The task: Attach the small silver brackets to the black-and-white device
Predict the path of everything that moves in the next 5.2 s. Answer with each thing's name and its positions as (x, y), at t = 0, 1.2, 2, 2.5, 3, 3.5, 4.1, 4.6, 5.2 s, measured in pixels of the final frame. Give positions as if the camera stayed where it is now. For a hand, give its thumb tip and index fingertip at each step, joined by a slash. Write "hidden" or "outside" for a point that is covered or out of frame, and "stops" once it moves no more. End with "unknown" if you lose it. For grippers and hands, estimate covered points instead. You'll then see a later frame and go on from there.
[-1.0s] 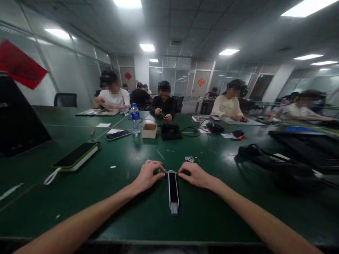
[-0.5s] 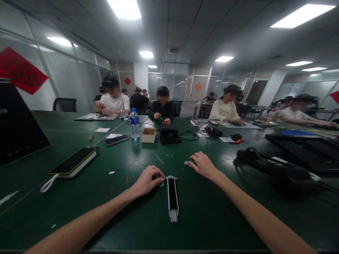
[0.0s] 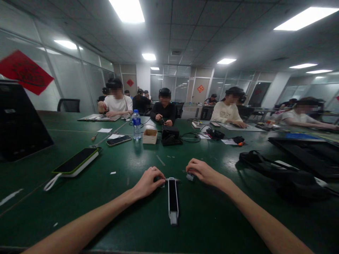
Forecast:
small silver bracket: (190, 176) (181, 183) (181, 183) (182, 184) (182, 185) (182, 183) (182, 182) (182, 182) hidden
left hand: (165, 181)/(165, 181) (165, 181)/(164, 181) (165, 180)/(164, 181) (165, 181)/(164, 181) (165, 181)/(164, 181) (165, 179)/(165, 180) (165, 178)/(165, 178) (165, 178)/(164, 178) (170, 182)/(173, 181)
right hand: (190, 170)/(186, 172) (184, 170)/(182, 168) (182, 172)/(179, 172) (181, 179)/(180, 181) (179, 180)/(178, 179) (179, 180)/(178, 177) (202, 164)/(203, 163) (201, 166)/(200, 167) (174, 180)/(173, 181)

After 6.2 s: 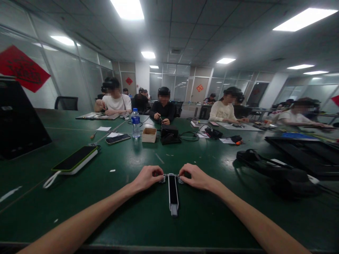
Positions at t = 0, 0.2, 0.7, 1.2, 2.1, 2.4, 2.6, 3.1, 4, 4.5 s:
right hand: (181, 178)/(181, 177) (179, 178)/(179, 177) (179, 177)/(179, 176) (178, 177)/(179, 177) (197, 162)/(194, 159) (193, 163)/(192, 164) (185, 170)/(183, 171) (181, 178)/(179, 176) stops

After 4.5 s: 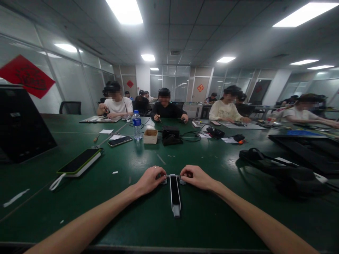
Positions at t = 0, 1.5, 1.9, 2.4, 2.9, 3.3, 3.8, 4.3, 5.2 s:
right hand: (182, 177)/(182, 177) (182, 178)/(181, 177) (182, 177)/(182, 177) (182, 175)/(182, 177) (184, 174)/(181, 177) (197, 172)/(196, 171) (204, 170)/(198, 169) (176, 179)/(176, 175) (180, 175)/(181, 173)

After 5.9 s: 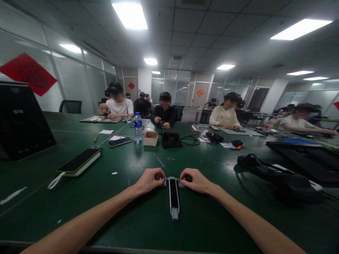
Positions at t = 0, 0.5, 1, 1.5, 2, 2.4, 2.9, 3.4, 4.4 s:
left hand: (163, 181)/(164, 179) (165, 180)/(165, 177) (166, 180)/(166, 176) (165, 180)/(165, 175) stops

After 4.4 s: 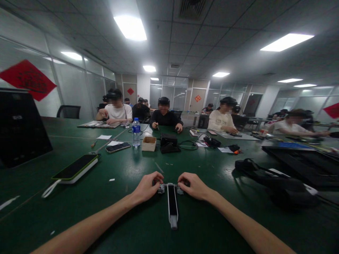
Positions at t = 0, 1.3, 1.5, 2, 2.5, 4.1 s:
black-and-white elongated device: (172, 205) (180, 192) (186, 184) (201, 167) (204, 167) (210, 158)
small silver bracket: (161, 189) (167, 181) (173, 174) (194, 161) (196, 159) (205, 156)
right hand: (180, 185)/(179, 184) (176, 186)/(177, 182) (181, 178)/(183, 176) (199, 164)/(203, 162) (200, 161)/(197, 156) (208, 158)/(205, 154)

